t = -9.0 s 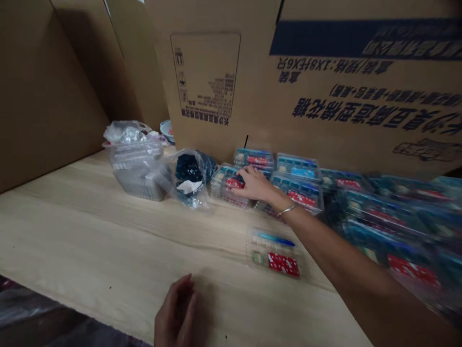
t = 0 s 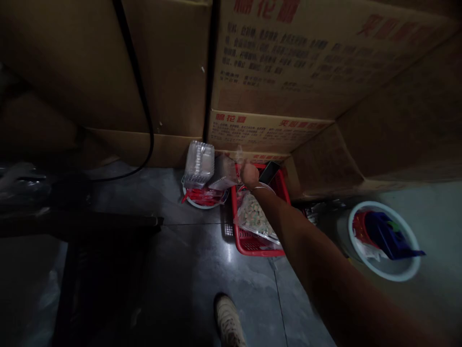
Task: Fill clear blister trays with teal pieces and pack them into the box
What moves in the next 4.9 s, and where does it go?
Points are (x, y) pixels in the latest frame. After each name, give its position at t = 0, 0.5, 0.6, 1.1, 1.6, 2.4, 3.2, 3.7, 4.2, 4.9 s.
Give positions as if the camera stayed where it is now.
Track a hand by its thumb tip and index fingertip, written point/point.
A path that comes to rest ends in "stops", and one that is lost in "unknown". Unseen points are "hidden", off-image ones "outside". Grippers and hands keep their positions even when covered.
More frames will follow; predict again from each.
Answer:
clear blister tray: (237, 166) (212, 310) outside hidden hidden hidden hidden hidden hidden hidden
right hand: (241, 167)/(242, 165) (236, 302)/(237, 298) outside unknown

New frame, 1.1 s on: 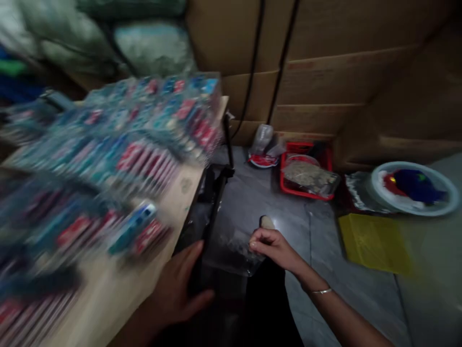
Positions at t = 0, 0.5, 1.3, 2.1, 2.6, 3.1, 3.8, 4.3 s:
clear blister tray: (232, 251) outside outside outside outside outside outside outside
clear blister tray: hidden hidden hidden hidden outside (193, 284) hidden hidden
left hand: (211, 293)/(205, 250) outside outside outside unknown
right hand: (249, 244)/(252, 249) outside outside outside outside (189, 278)/(184, 277) outside outside

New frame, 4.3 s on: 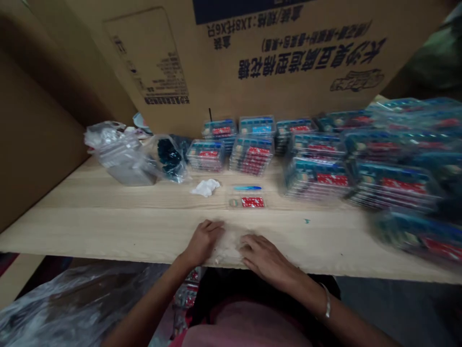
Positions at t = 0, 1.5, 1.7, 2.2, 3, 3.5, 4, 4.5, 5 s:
clear blister tray: (230, 246) (227, 228) stops
small teal piece: hidden (180, 192) (195, 206) (198, 205) (207, 206) (216, 230) (210, 230) stops
small teal piece: hidden hidden (196, 238) (196, 238) (196, 238) (196, 238) (196, 238) (209, 219) (211, 215)
left hand: (216, 235)/(225, 233) (178, 190)/(179, 191) (176, 194)/(177, 194) (191, 209)/(193, 204) (195, 199)/(193, 197) (197, 201)/(199, 203) (211, 219)/(213, 219) (205, 219)/(207, 216) (207, 220)/(206, 213)
right hand: (245, 256)/(241, 256) (180, 194)/(175, 194) (197, 202)/(192, 201) (201, 206)/(197, 205) (204, 206)/(209, 205) (217, 233)/(215, 233) (211, 232)/(209, 231) (206, 222)/(206, 223) (210, 218)/(210, 216)

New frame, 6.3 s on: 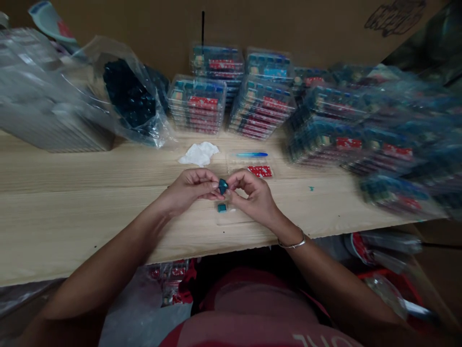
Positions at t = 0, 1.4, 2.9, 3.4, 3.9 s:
left hand: (224, 186)/(218, 186) (230, 194)/(219, 190) (209, 178)/(204, 180) (275, 149)/(292, 128) (229, 216)/(226, 210)
right hand: (226, 192)/(227, 187) (224, 199)/(231, 197) (203, 185)/(201, 182) unknown

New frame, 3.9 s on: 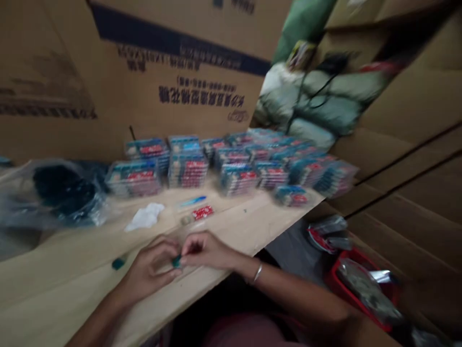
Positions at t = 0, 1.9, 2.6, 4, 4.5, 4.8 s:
clear blister tray: (191, 254) (191, 254) (191, 254) (194, 258) (199, 255) (202, 252)
small teal piece: hidden hidden (225, 260) (183, 264) (190, 261) (194, 258)
small teal piece: (118, 263) hidden (265, 287) (200, 256) (215, 251) (224, 248)
small teal piece: (177, 262) hidden (231, 255) (193, 260) (199, 256) (203, 254)
right hand: (181, 263)/(187, 255) (324, 228)/(321, 229) (291, 295)/(277, 287) (227, 246)/(219, 241) unknown

